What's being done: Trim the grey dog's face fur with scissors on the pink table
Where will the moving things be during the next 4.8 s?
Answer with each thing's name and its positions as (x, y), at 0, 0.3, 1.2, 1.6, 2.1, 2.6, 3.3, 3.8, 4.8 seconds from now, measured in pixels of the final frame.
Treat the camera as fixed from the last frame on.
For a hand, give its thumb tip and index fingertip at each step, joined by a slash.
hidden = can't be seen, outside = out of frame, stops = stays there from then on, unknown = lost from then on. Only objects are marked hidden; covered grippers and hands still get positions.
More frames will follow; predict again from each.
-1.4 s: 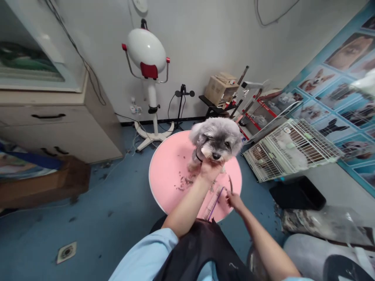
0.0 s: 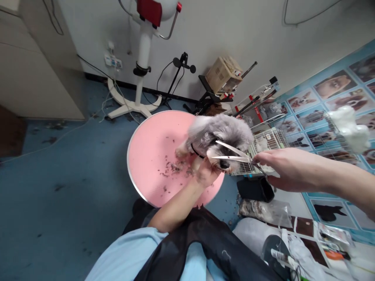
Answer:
silver grooming scissors: (246, 156) (251, 153) (269, 143) (249, 121) (267, 133) (268, 144) (269, 150) stops
small grey dog: (216, 139) (215, 139) (220, 136) (219, 132) (221, 135) stops
left hand: (215, 153)/(216, 153) (216, 153)/(217, 154) (238, 149)/(231, 149) (225, 130)/(233, 141) (238, 135)/(239, 140) (243, 141)/(242, 144) stops

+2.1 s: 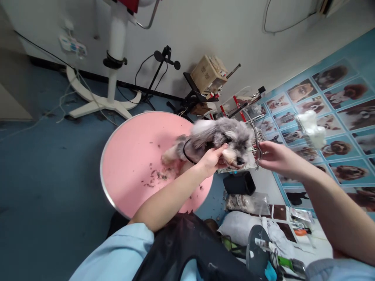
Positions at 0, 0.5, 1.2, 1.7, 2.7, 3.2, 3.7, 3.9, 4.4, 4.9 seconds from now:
silver grooming scissors: (257, 140) (257, 151) (258, 156) (258, 155) (257, 154) (260, 154) (259, 153) (257, 152) (258, 148) (254, 150)
left hand: (229, 143)/(230, 147) (234, 149)/(234, 151) (235, 150)/(234, 152) (235, 151)/(235, 150) (236, 150)/(235, 152) (237, 151)/(235, 154) (226, 143)/(231, 149) (226, 143)/(229, 151) (228, 144)/(231, 151) (230, 147)/(232, 151)
right hand: (257, 159)/(252, 154) (273, 164)/(267, 158) (272, 166)/(266, 158) (275, 164)/(266, 157) (276, 162)/(267, 155) (279, 162)/(271, 156) (277, 161)/(269, 155) (274, 160)/(267, 153) (273, 158)/(266, 151) (272, 157)/(262, 148)

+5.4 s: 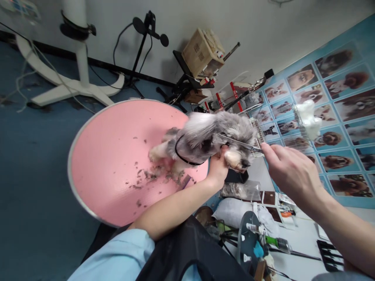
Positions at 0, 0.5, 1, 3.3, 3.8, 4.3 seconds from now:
silver grooming scissors: (251, 146) (253, 146) (250, 142) (190, 225) (204, 205) (193, 194)
purple grooming comb: (186, 182) (186, 182) (186, 182) (203, 179) (215, 163) (213, 160)
left hand: (226, 145)/(232, 151) (227, 146)/(231, 151) (225, 146)/(230, 152) (206, 149)/(209, 151) (201, 148)/(202, 151) (201, 149)/(204, 153)
right hand: (276, 157)/(262, 148) (273, 158)/(265, 151) (275, 157)/(264, 150) (202, 193)/(197, 188) (214, 181)/(212, 173) (209, 182)/(210, 171)

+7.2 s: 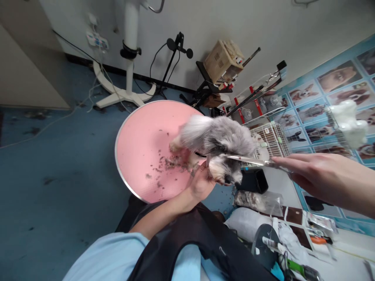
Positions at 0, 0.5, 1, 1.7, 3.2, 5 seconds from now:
silver grooming scissors: (258, 162) (261, 160) (266, 163) (256, 168) (181, 183) (199, 177)
purple grooming comb: hidden hidden hidden hidden (193, 177) (210, 182)
small grey dog: (214, 142) (216, 142) (216, 142) (216, 142) (217, 137) (223, 133)
left hand: (213, 166)/(220, 161) (212, 167)/(217, 163) (212, 165)/(217, 166) (213, 167)/(219, 165) (219, 151)/(215, 150) (221, 137)/(214, 137)
right hand: (297, 167)/(271, 165) (303, 165)/(281, 162) (306, 174)/(281, 165) (297, 175)/(270, 169) (183, 187)/(185, 186) (195, 180)/(192, 182)

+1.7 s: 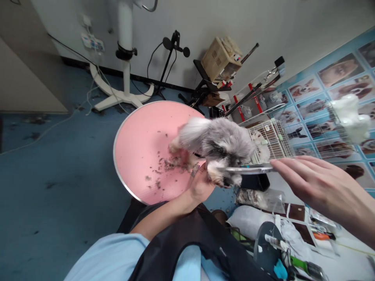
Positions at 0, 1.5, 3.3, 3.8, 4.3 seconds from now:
silver grooming scissors: (255, 169) (181, 184) (199, 177) (196, 170) (193, 165)
purple grooming comb: hidden (193, 178) (210, 182) stops
small grey dog: (214, 143) (215, 137) (221, 133) (219, 137) hidden
left hand: (211, 169)/(218, 165) (218, 151)/(213, 151) (219, 137)/(212, 137) (212, 133)/(203, 141) unknown
right hand: (297, 176)/(269, 169) (183, 188)/(185, 187) (195, 180)/(192, 183) (193, 175)/(195, 165) (188, 174)/(190, 162)

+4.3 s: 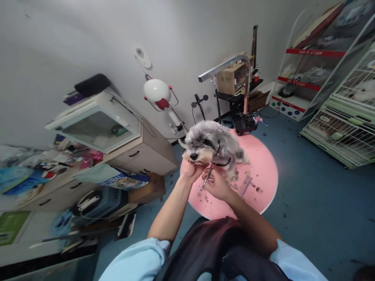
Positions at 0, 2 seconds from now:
silver grooming scissors: (207, 176) (199, 172)
right hand: (204, 184)/(202, 174) (181, 178)/(193, 172)

